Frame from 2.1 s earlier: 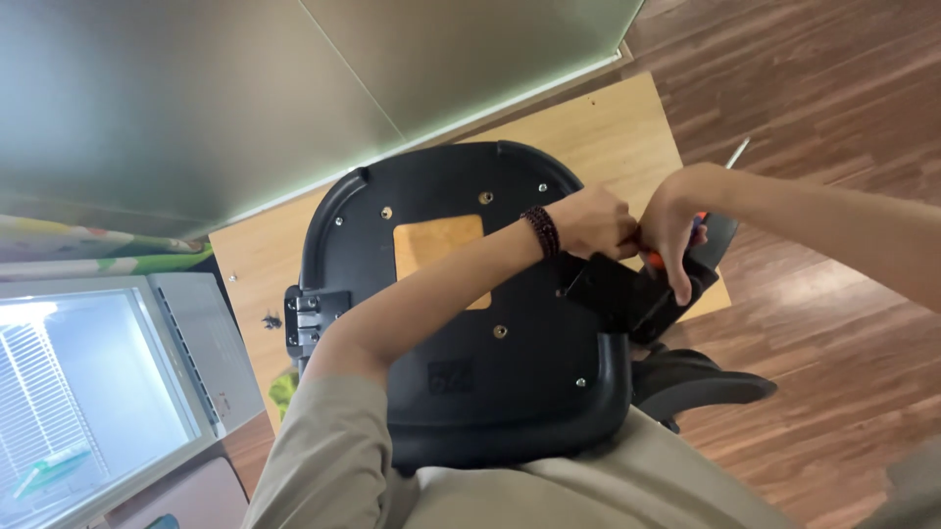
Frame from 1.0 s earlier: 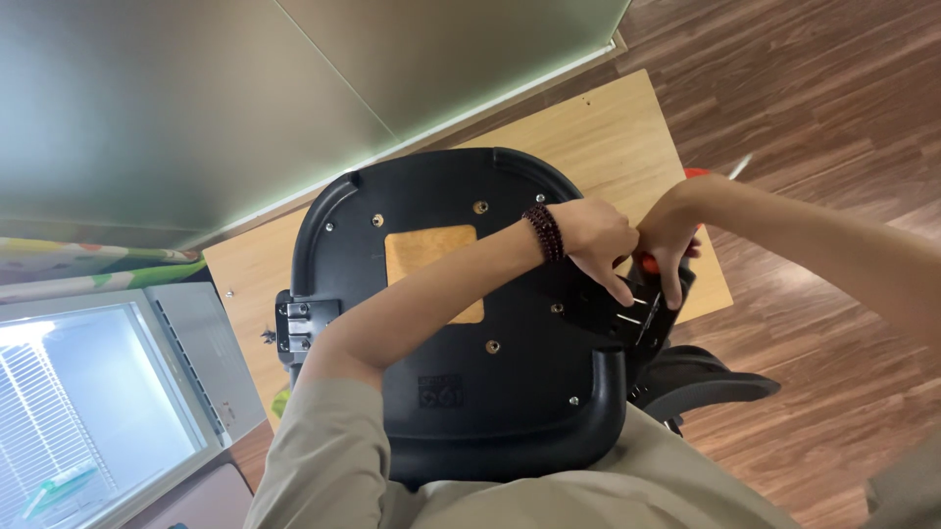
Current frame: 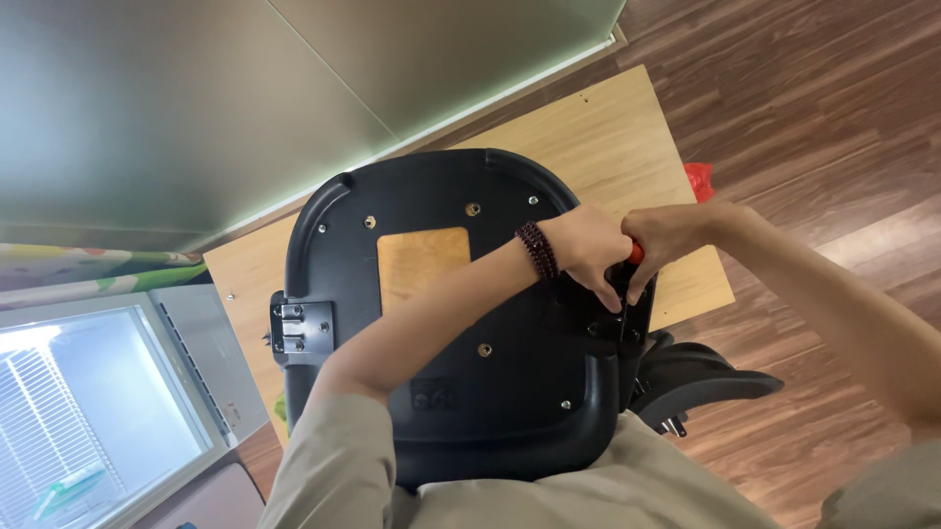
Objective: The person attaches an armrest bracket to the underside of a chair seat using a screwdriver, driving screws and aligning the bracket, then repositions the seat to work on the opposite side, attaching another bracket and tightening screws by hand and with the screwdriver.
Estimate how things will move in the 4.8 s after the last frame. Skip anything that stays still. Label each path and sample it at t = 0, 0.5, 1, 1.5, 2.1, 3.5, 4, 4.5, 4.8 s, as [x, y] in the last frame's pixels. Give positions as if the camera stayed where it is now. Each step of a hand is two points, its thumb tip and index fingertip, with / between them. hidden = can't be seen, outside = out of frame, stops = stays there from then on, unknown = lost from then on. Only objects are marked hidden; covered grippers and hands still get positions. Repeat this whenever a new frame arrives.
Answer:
black armrest with hinged bracket: [616, 304] [610, 317] [615, 326] [657, 351] [624, 317] [617, 314] [619, 291] [617, 286] [613, 305]
orange and blue screwdriver: [637, 253] [668, 266] [666, 329] [683, 333] [665, 323] [670, 313] [680, 295] [675, 305] [670, 311]
left hand: [615, 309]/[594, 267] [614, 316]/[594, 269] [616, 322]/[595, 284] [675, 277]/[626, 276] [673, 252]/[650, 242] [464, 188]/[433, 167] [485, 173]/[446, 164] [467, 163]/[431, 157] [469, 165]/[439, 158]
right hand: [636, 304]/[656, 272] [631, 298]/[621, 241] [637, 294]/[621, 280] [672, 329]/[641, 316] [654, 290]/[628, 285] [646, 286]/[630, 287] [632, 267]/[641, 274] [631, 272]/[635, 283] [628, 288]/[623, 287]

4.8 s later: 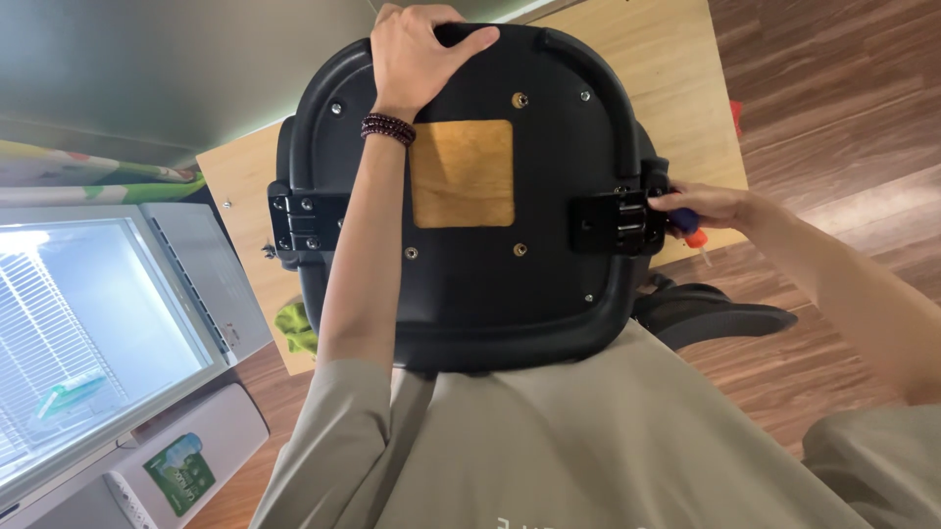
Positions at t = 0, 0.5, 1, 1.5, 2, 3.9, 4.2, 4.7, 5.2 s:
black armrest with hinged bracket: [629, 222] [637, 214] [629, 214] [630, 224] [650, 223] [643, 225] [634, 222] [628, 216] [627, 202]
left hand: [494, 35]/[458, 28] [489, 21]/[456, 18] [497, 41]/[468, 35] [497, 42]/[475, 29] [282, 71]/[273, 91] outside [534, 3]/[487, 31] [524, 66]/[459, 65] [516, 53]/[469, 29]
right hand: [649, 202]/[640, 204] [658, 196]/[648, 211] [650, 194]/[642, 201] [651, 206]/[647, 218] [675, 209]/[667, 220] [667, 208]/[659, 216] [659, 206]/[647, 202] [650, 193]/[648, 210] [649, 176]/[653, 211]

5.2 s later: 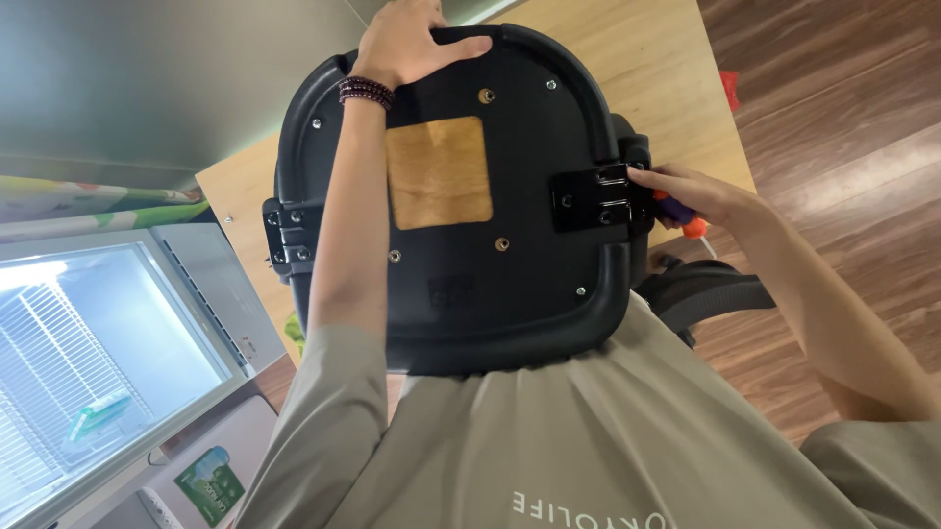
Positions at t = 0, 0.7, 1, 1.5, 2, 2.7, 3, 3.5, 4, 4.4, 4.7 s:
orange and blue screwdriver: [685, 219] [652, 190] [653, 189] [653, 186] [643, 143] [648, 122] [658, 123] [661, 131] stops
left hand: [483, 53]/[435, 32] [474, 45]/[425, 38] [484, 36]/[438, 20] [482, 45]/[428, 43] [464, 22]/[424, 48] [467, 21]/[421, 51] [466, 24]/[422, 50] [450, 1]/[429, 25] [539, 146]/[561, 129] [561, 209]/[556, 197] [563, 208]/[558, 193]
right hand: [631, 168]/[640, 202] [604, 174]/[636, 170] [612, 171]/[643, 172] [609, 177]/[646, 128] [598, 171]/[604, 82] [604, 172]/[597, 88] [597, 169]/[595, 98] [598, 172]/[598, 110] [604, 171]/[606, 107] [603, 172]/[606, 95] [600, 172]/[604, 94]

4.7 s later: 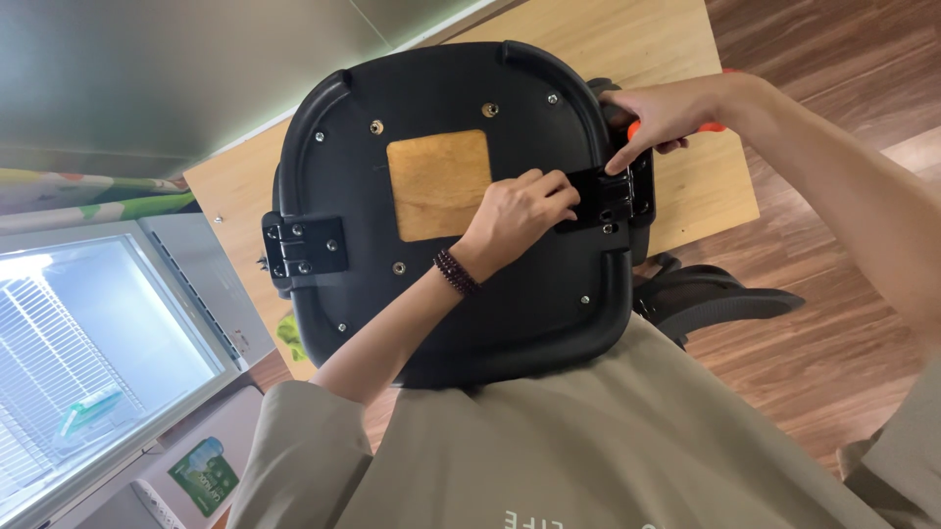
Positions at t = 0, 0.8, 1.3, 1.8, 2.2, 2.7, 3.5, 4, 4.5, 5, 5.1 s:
black armrest with hinged bracket: [613, 194] [615, 196] [624, 198] [624, 200] [618, 204] [616, 201] [621, 193] [627, 179] [624, 185] [615, 194] [617, 195]
orange and blue screwdriver: [672, 137] [676, 138] [685, 138] [672, 140] [704, 160] [653, 154] [661, 167] stops
left hand: [572, 216]/[567, 201] [579, 92]/[543, 71] [592, 180]/[585, 126] [589, 184]/[578, 117] [584, 188]/[564, 120] [580, 186]/[551, 124] [586, 185]/[559, 119] [588, 182]/[565, 116] [584, 187]/[568, 120] [562, 180]/[557, 119] [566, 180]/[555, 117]
right hand: [609, 180]/[611, 99] [619, 178]/[620, 104] [625, 181]/[626, 135] [621, 178]/[621, 120] [697, 104]/[708, 109] [638, 133]/[661, 118] [604, 228]/[611, 208] [586, 221]/[587, 202] [588, 225]/[588, 206] [584, 229]/[587, 210] [580, 233]/[585, 216]

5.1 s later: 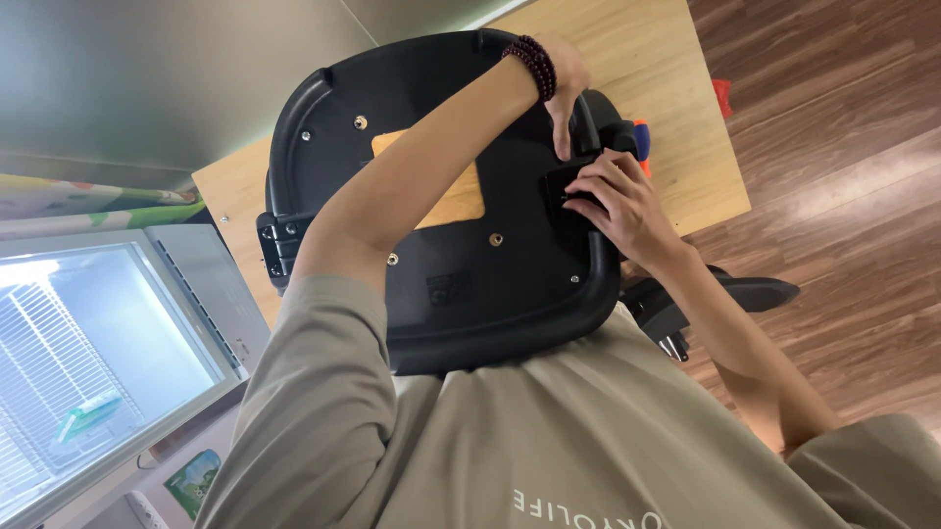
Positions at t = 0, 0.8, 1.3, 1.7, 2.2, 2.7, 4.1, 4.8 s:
left hand: [555, 159]/[543, 102] [575, 161]/[554, 100] [574, 161]/[554, 98] [574, 162]/[549, 98] [575, 161]/[550, 99] [581, 158]/[558, 93] stops
right hand: [567, 204]/[571, 186] [552, 197]/[567, 189] [562, 196]/[571, 184] [550, 201]/[568, 189] [559, 200]/[552, 186] [559, 201]/[560, 188] [559, 202]/[555, 182] [550, 213]/[558, 174]

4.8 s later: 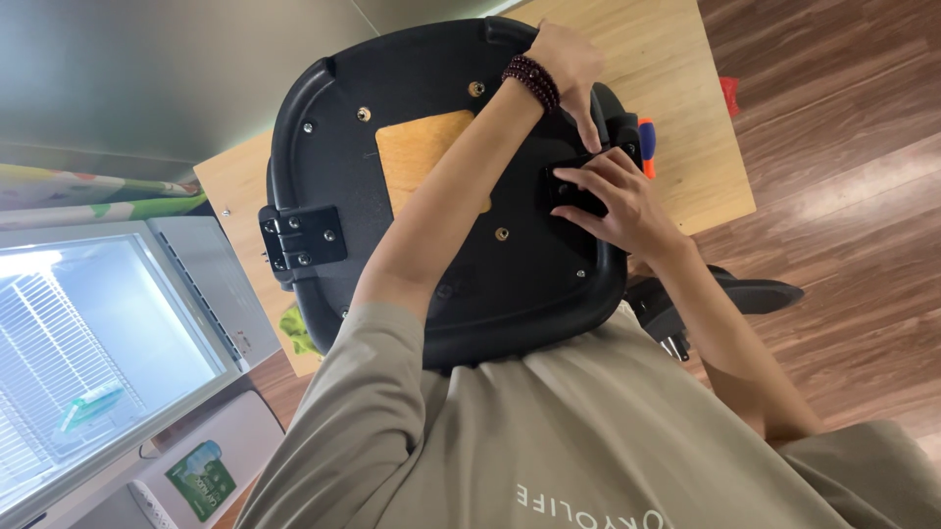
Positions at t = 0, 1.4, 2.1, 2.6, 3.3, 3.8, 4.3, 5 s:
black armrest with hinged bracket: [607, 168] [609, 166] [610, 167] [611, 166] [609, 180] [606, 186] [606, 181] [606, 178]
orange and blue screwdriver: [648, 153] [648, 153] [648, 153] [648, 153] [648, 153] [680, 131] [703, 142] [695, 154]
left hand: [585, 152]/[557, 90] [586, 155]/[563, 88] [589, 154]/[563, 91] [589, 155]/[567, 91] [589, 158]/[562, 98] stops
right hand: [555, 213]/[564, 174] [561, 200]/[580, 186] [558, 198]/[589, 190] [561, 197]/[580, 186] [644, 164]/[661, 141] [664, 133]/[691, 101] [650, 186]/[700, 136] [649, 179]/[700, 136]

